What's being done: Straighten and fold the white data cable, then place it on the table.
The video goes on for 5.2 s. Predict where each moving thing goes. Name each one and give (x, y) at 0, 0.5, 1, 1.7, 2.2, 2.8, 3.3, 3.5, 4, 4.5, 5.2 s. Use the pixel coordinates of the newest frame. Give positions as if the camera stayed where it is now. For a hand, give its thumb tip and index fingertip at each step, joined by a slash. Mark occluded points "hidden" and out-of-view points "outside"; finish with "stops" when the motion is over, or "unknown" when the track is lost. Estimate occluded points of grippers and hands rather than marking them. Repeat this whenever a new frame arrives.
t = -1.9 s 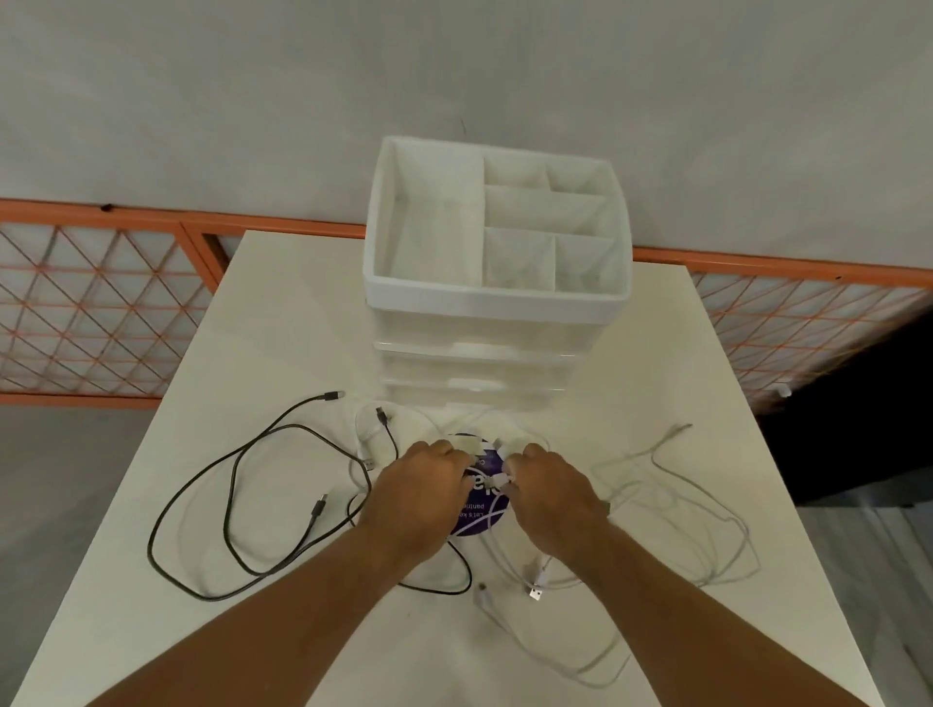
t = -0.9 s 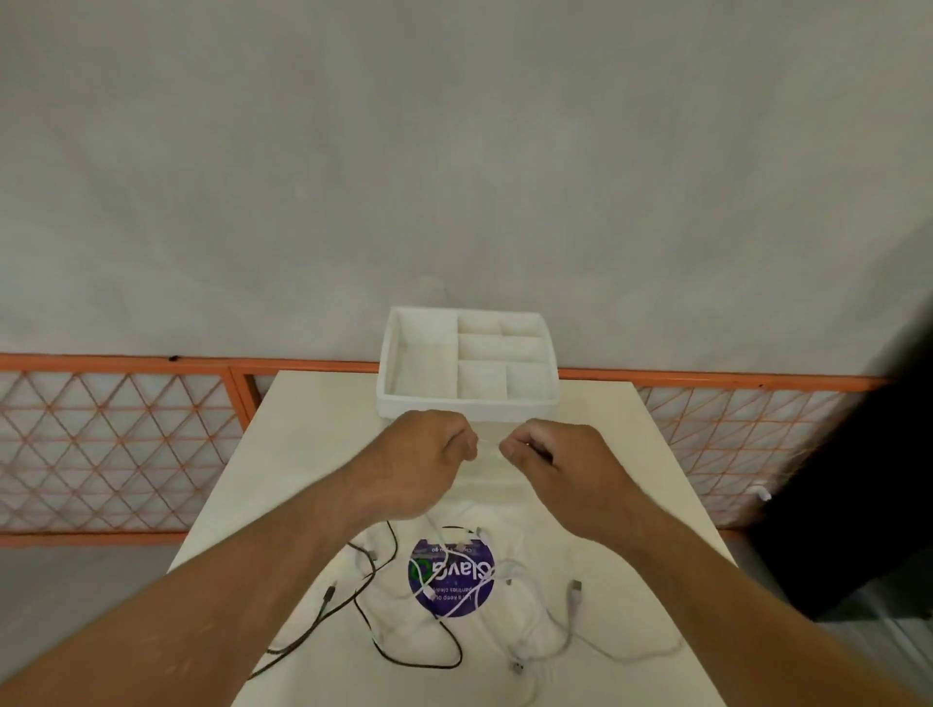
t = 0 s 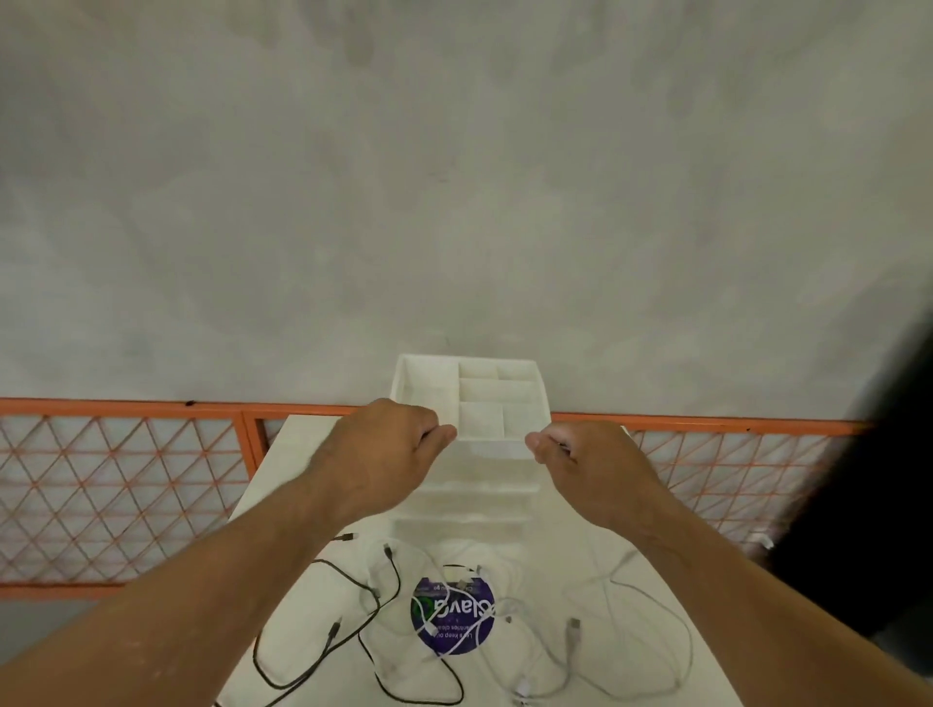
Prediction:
white data cable: (491, 439) (454, 416) (494, 375) (469, 392) (556, 415) (481, 406) (499, 406) (500, 401) (499, 405) (500, 405) (477, 404)
left hand: (454, 419)/(412, 456) (336, 400)/(297, 445) (473, 350)/(480, 406) (365, 349)/(320, 392) (327, 397)/(286, 442) (474, 382)/(472, 359) (473, 387)/(465, 435) (494, 377)/(474, 429) (470, 388)/(427, 429) (409, 381)/(367, 425) (458, 386)/(444, 428)
right hand: (532, 429)/(560, 470) (580, 406)/(597, 450) (512, 353)/(529, 411) (576, 375)/(624, 415) (605, 380)/(638, 432) (493, 405)/(495, 434) (523, 403)/(542, 428) (505, 399)/(511, 418) (528, 401)/(560, 431) (602, 412)/(610, 447) (495, 392)/(496, 437)

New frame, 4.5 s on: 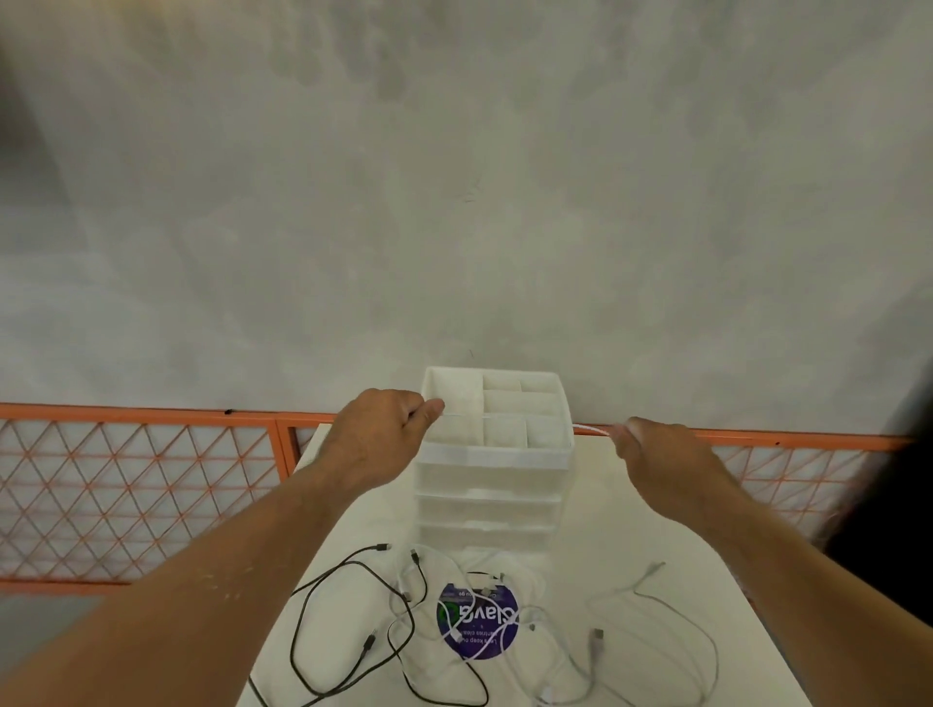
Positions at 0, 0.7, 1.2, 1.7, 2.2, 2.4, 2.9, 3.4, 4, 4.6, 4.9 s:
white data cable: (525, 417) (503, 416) (510, 448) (520, 431) (520, 452) (505, 442) (499, 458) (487, 542) outside outside outside
left hand: (439, 394)/(401, 435) (485, 399)/(472, 438) (461, 433)/(426, 463) (408, 406)/(382, 440) (492, 423)/(475, 453) (485, 424)/(474, 451) (421, 445)/(417, 464) (340, 544)/(348, 540) outside outside outside
right hand: (623, 425)/(631, 459) (520, 405)/(521, 447) (557, 433)/(601, 466) (636, 430)/(675, 468) (546, 436)/(528, 425) (519, 434)/(500, 461) (566, 446)/(608, 487) (607, 526)/(652, 568) outside outside outside

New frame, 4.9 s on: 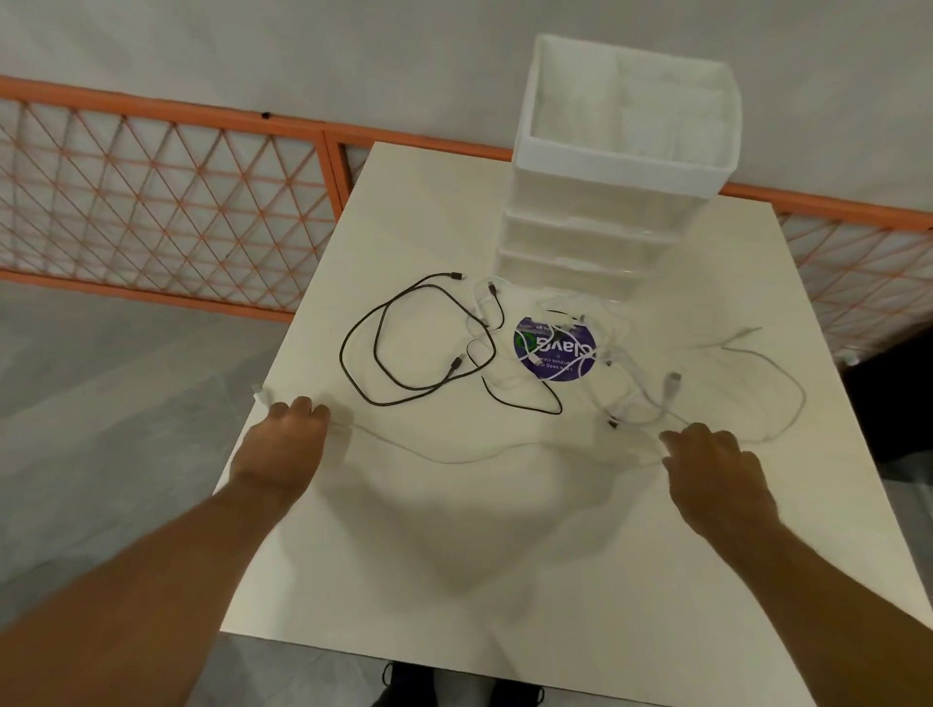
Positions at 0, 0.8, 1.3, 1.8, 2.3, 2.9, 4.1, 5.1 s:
white data cable: (532, 446) (559, 454) (581, 462) (493, 468) (436, 466) (457, 466) (558, 454) (681, 461)
left hand: (275, 457)/(295, 443) (320, 467)/(350, 453) (299, 451)/(321, 443) (298, 442)/(331, 433) (240, 446)/(261, 451) (247, 489)/(263, 455) (337, 430)/(283, 410) (546, 485)/(565, 471)
right hand: (684, 483)/(681, 467) (633, 504)/(610, 489) (691, 482)/(678, 473) (402, 451)/(405, 441) (436, 467)/(413, 456) (452, 470)/(413, 440) (640, 460)/(612, 446) (714, 482)/(689, 480)

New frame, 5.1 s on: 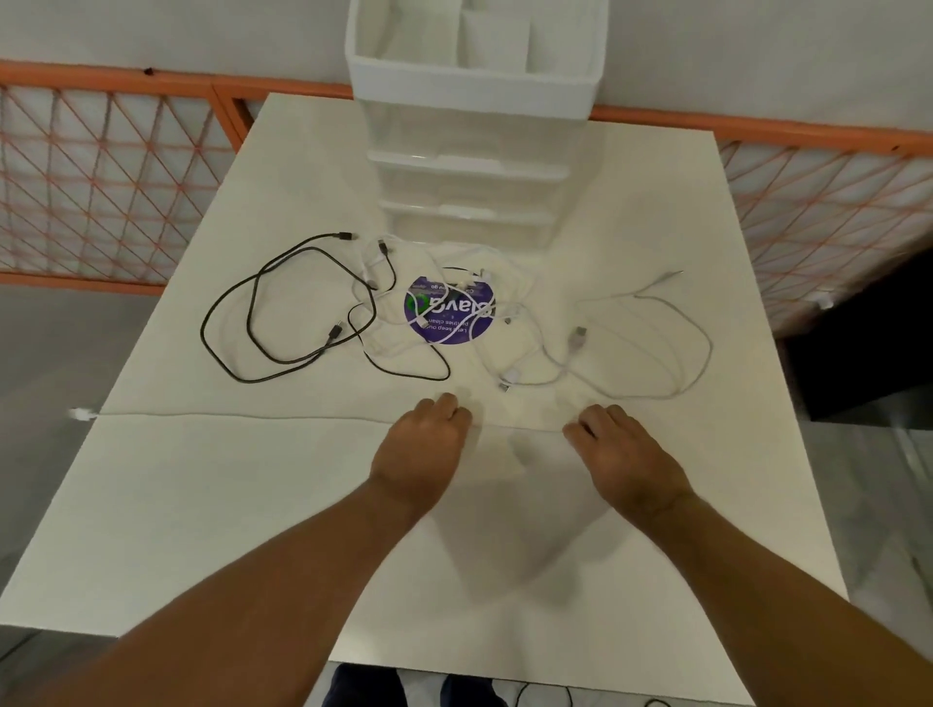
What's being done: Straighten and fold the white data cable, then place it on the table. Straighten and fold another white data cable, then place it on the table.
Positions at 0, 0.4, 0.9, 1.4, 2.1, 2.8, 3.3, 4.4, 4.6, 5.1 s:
white data cable: (488, 426) (464, 417) (526, 425) (517, 426) (471, 441) (426, 451) (426, 451) hidden hidden hidden
off-white data cable with grey plugs: (659, 396) (659, 396) (659, 396) (659, 396) (659, 396) (659, 396) (598, 322) outside outside outside
left hand: (428, 457)/(447, 440) (481, 431)/(495, 439) (540, 438)/(552, 441) (541, 448)/(563, 442) (555, 444)/(574, 437) (472, 392)/(467, 394) (498, 315)/(495, 283) outside outside outside
right hand: (609, 443)/(586, 441) (637, 444)/(616, 436) (700, 460)/(681, 454) (739, 492)/(721, 478) (642, 456)/(633, 441) (551, 413)/(552, 398) (542, 286)/(535, 293) outside outside outside

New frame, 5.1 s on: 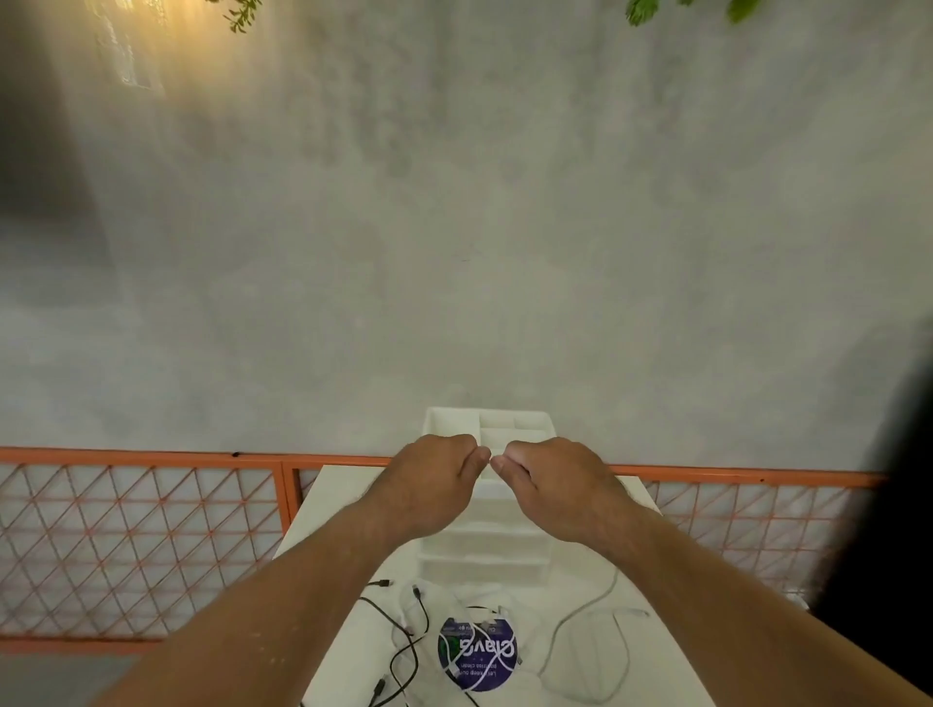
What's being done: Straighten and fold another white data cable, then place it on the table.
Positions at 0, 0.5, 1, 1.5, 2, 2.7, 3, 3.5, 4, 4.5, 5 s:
off-white data cable with grey plugs: (491, 458) (496, 452) (481, 429) (473, 430) (466, 420) (478, 392) (466, 398) (475, 369) (491, 391) (482, 387) (495, 354)
left hand: (485, 442)/(464, 477) (379, 438)/(361, 450) (366, 440)/(375, 460) (465, 413)/(431, 449) (364, 408)/(328, 443) (467, 367)/(441, 406) (421, 373)/(388, 411) (419, 344)/(432, 358) (447, 369)/(413, 408) (460, 365)/(464, 407) (439, 343)/(409, 379)
right hand: (495, 454)/(528, 488) (537, 443)/(569, 478) (493, 425)/(519, 447) (478, 423)/(499, 445) (528, 405)/(556, 440) (487, 383)/(502, 410) (510, 392)/(531, 423) (498, 359)/(514, 395) (545, 388)/(554, 416) (498, 379)/(513, 412) (558, 346)/(565, 377)

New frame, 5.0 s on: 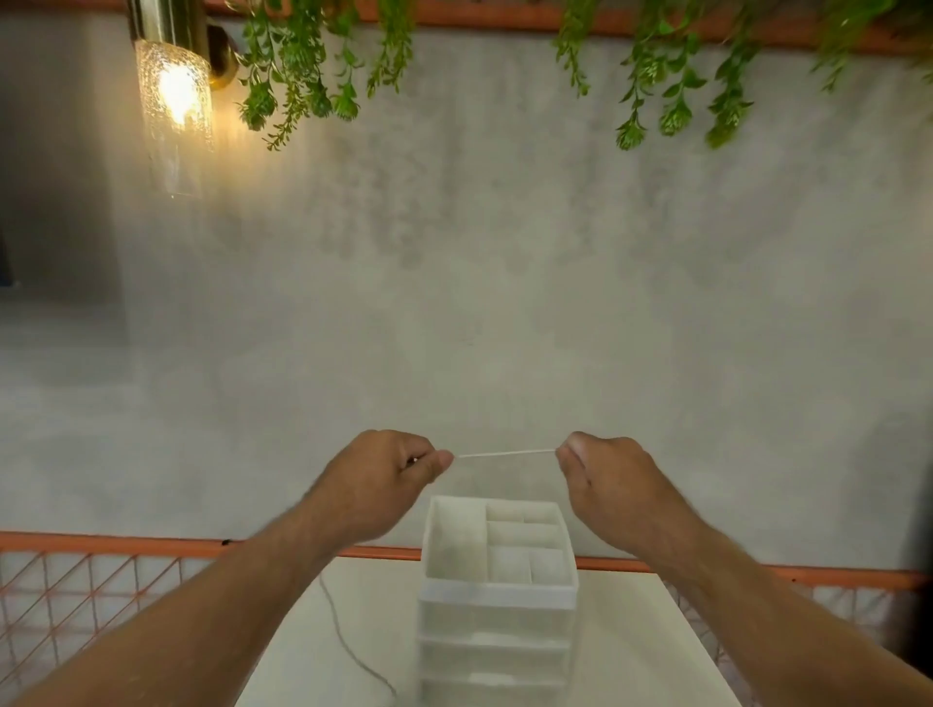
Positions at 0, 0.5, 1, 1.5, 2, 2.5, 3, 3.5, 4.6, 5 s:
off-white data cable with grey plugs: (504, 453) (440, 520) (370, 571) (350, 620) (323, 628) outside outside outside outside outside
left hand: (448, 445)/(416, 481) (341, 504)/(315, 536) (299, 567)/(247, 621) (336, 587)/(317, 628) (184, 676)/outside outside outside outside outside outside
right hand: (569, 447)/(578, 482) (618, 529)/(628, 565) (582, 696)/(573, 693) (312, 675)/(312, 622) (347, 603)/(383, 641) outside outside outside outside outside

